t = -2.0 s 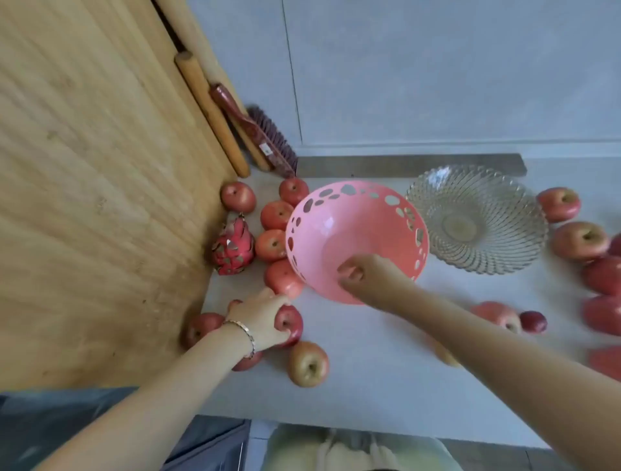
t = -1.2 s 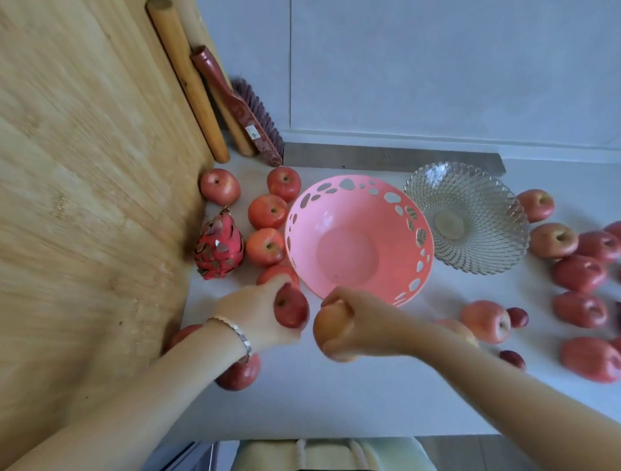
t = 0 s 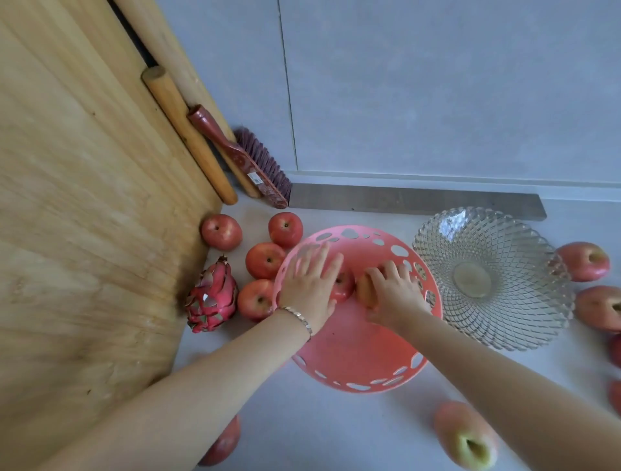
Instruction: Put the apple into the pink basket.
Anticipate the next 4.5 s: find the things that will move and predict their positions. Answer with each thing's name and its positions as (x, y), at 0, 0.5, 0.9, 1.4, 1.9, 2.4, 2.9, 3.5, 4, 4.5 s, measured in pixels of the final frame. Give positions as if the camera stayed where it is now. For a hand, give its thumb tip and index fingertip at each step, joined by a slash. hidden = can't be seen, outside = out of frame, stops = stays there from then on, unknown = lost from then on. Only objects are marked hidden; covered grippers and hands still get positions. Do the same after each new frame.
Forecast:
red apple: (340, 285) (344, 293) (344, 293) (344, 293) (344, 293) (344, 293) (340, 312) (334, 338) (337, 350) (344, 323)
yellow-orange apple: (368, 289) (378, 299) (387, 312) (402, 343) (402, 343) (402, 343) (403, 326) (386, 313) (381, 309) (381, 309)
yellow-green apple: (466, 435) (466, 435) (466, 435) (460, 436) (477, 378) (378, 360) (378, 362) (381, 346) (384, 366) (384, 366)
pale pink apple: (514, 414) (514, 414) (514, 414) (514, 414) (514, 414) (514, 414) (514, 414) (514, 414) (514, 414) (506, 395)
pink plastic basket: (357, 309) (361, 316) (372, 336) (367, 336) (365, 336) (369, 345) stops
left hand: (331, 303)/(335, 253) (272, 314)/(290, 265) (285, 334)/(289, 283) (305, 354)/(303, 298) (291, 350)/(291, 299) (294, 357)/(293, 296) (372, 317)/(414, 304) (358, 320)/(395, 288) (357, 344)/(344, 299) (346, 344)/(343, 306)
right hand: (367, 312)/(366, 270) (370, 322)/(377, 273) (375, 323)/(393, 288) (445, 441)/(465, 393) (457, 409)/(473, 349) (366, 389)/(383, 339) (375, 393)/(388, 340) (378, 376)/(387, 327) (451, 358)/(458, 322) (489, 425)/(506, 368)

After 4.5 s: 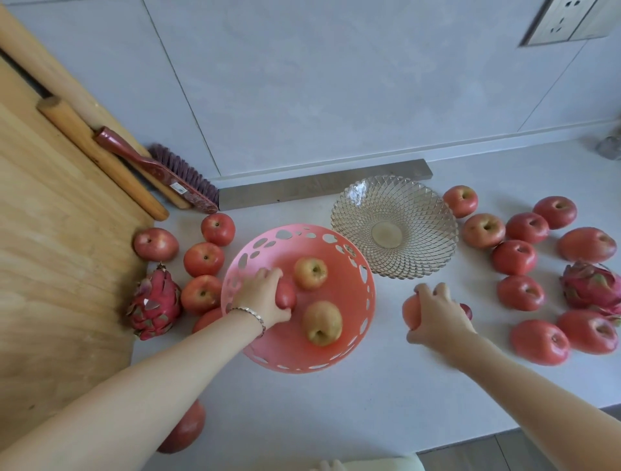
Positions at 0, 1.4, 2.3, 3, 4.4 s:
yellow-green apple: (322, 322) (318, 311) (323, 306) (318, 308) (326, 299)
pale pink apple: (416, 311) (290, 328) (295, 322) (289, 325) (290, 328)
coral red apple: (207, 320) (207, 320) (207, 320) (207, 320) (277, 246)
left hand: (286, 309)/(279, 279) (263, 302)/(286, 261) (310, 332)/(275, 321) (283, 327)/(266, 305) (286, 314)/(279, 284)
right hand: (409, 338)/(415, 292) (303, 329)/(307, 277) (328, 332)/(323, 286) (306, 333)/(319, 276) (267, 270)/(279, 230)

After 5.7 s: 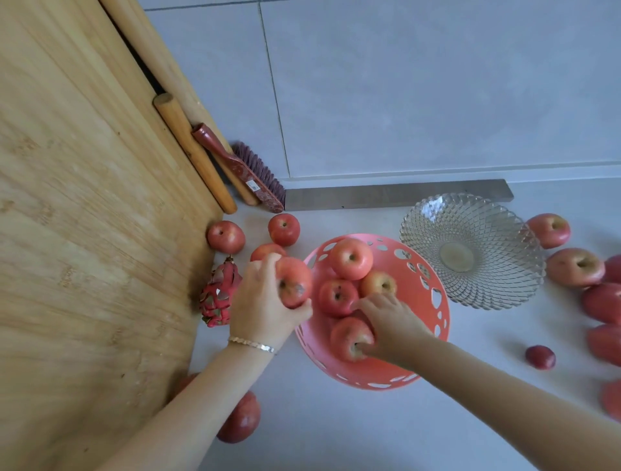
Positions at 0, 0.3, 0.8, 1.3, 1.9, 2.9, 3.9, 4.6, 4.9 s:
blemished orange-red apple: (290, 282) (333, 319) (331, 320) (330, 321) (323, 325) stops
dark red apple: (239, 417) (239, 417) (239, 417) (239, 417) (239, 417) (262, 321) (314, 269) (322, 275) (320, 274)
large dark red apple: (185, 385) (185, 385) (185, 385) (185, 385) (185, 385) (218, 333) (286, 307) (359, 332) (378, 323)
left hand: (310, 303)/(282, 260) (331, 340)/(334, 290) (317, 338)/(327, 298) (319, 342)/(327, 300) (276, 341)/(258, 292) (246, 346)/(230, 314) (317, 321)/(287, 290) (336, 295)/(328, 254) (337, 321)/(326, 268)
right hand: (354, 342)/(349, 307) (343, 340)/(350, 314) (346, 339)/(352, 313) (344, 331)/(362, 328) (343, 313)/(335, 296) (260, 351)/(266, 284) (308, 351)/(270, 276) (341, 345)/(345, 319) (357, 340)/(363, 313)

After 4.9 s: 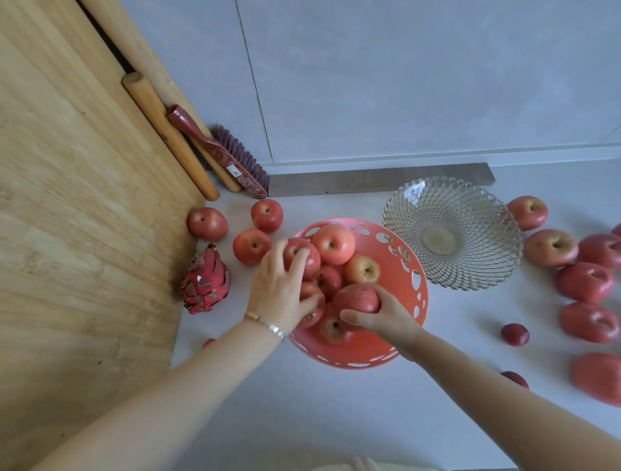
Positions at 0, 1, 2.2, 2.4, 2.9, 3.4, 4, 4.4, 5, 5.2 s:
large dark red apple: (356, 304) (347, 325) (365, 345) stops
tiny red-yellow apple: (209, 343) (209, 343) (215, 349) (216, 350) (250, 286) (324, 333) (309, 336) stops
orange-red apple: (251, 247) (251, 247) (251, 247) (251, 247) (251, 247) (251, 247) (251, 247) (258, 245) (232, 214) (239, 212)
smaller red apple: (267, 215) (267, 215) (267, 215) (267, 215) (267, 215) (267, 215) (267, 215) (267, 215) (260, 217) (272, 201)
left hand: (318, 304)/(307, 252) (315, 337)/(299, 290) (239, 327)/(222, 298) (223, 349)/(216, 337) (273, 288)/(249, 254) (279, 313)/(288, 289) (244, 281)/(249, 262) (260, 260)/(254, 227) (251, 224)/(225, 202) (260, 224)/(233, 199)
right hand: (335, 321)/(343, 295) (334, 359)/(340, 302) (332, 327)/(335, 294) (320, 323)/(318, 297) (294, 284)/(293, 271) (308, 344)/(307, 318) (320, 288)/(315, 287) (313, 232)/(309, 231) (261, 236)/(252, 207) (264, 221)/(265, 186)

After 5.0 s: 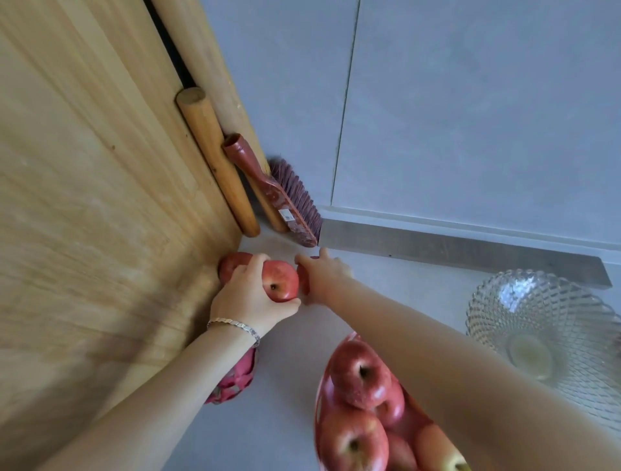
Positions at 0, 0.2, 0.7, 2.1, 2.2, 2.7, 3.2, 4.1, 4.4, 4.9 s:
orange-red apple: (278, 281) (290, 287) (397, 382) (478, 382) (484, 392) (497, 408) (488, 397) stops
smaller red apple: (306, 276) (330, 270) (539, 440) (509, 459) outside outside outside outside stops
dusky red apple: (234, 266) (234, 266) (234, 266) (234, 266) (234, 266) (234, 266) (234, 266) (252, 274) (255, 277) (405, 409)
left hand: (300, 301)/(271, 260) (316, 311)/(285, 265) (434, 436)/(394, 337) (462, 407)/(511, 352) (468, 410)/(523, 360) (471, 407)/(510, 376) (410, 433)/(449, 402) (262, 294)/(252, 253) (258, 296)/(251, 256) outside/(433, 383)
right hand: (303, 302)/(297, 260) (316, 296)/(324, 247) outside/(504, 385) outside/(512, 416) outside/(516, 423) outside/(497, 426) outside/(487, 402) (383, 378)/(371, 352) (388, 361)/(381, 345) outside

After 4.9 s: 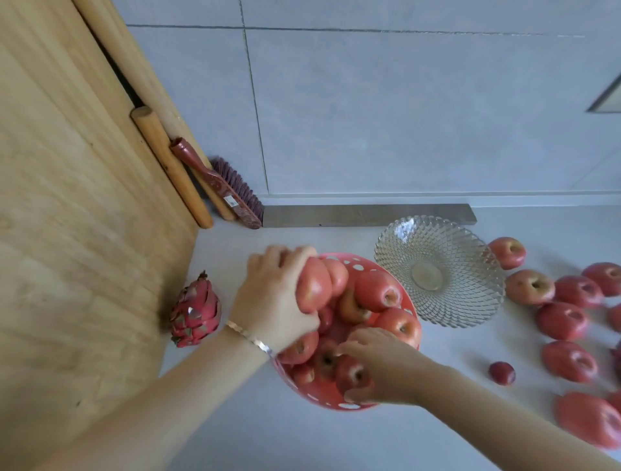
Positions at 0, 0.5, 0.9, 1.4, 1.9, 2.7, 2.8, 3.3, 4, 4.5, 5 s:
coral red apple: (335, 276) (335, 276) (335, 276) (335, 276) (335, 276) (335, 276) (325, 278) (322, 275) (331, 274) stops
blemished orange-red apple: (299, 347) (299, 347) (299, 347) (299, 347) (295, 337) (300, 333) (301, 333) (304, 332) (309, 331) (299, 330) (298, 330)
large dark red apple: (353, 376) (359, 375) (362, 375) (360, 372) (364, 372) (371, 373) (371, 373) (371, 373) (371, 373) hidden hidden
dusky red apple: (310, 285) (332, 373) (328, 382) (330, 373) (320, 369) (321, 371) (321, 371) (321, 371) (321, 371) (314, 366) (311, 362)
left hand: (312, 311)/(316, 254) (332, 393)/(342, 334) (309, 387)/(351, 358) (342, 407)/(350, 338) (288, 358)/(285, 314) (291, 362)/(289, 312) (287, 359)/(288, 311) (313, 292)/(285, 267) (316, 290)/(301, 252) (299, 354)/(299, 311) (299, 353)/(297, 311)
right hand: (345, 394)/(330, 348) (361, 396)/(344, 352) (354, 404)/(345, 349) (358, 402)/(346, 351) (315, 404)/(308, 340) (308, 330)/(314, 297) (326, 288)/(319, 256) (326, 307)/(319, 258) (329, 291)/(333, 250) (307, 398)/(308, 342) (304, 393)/(323, 348)

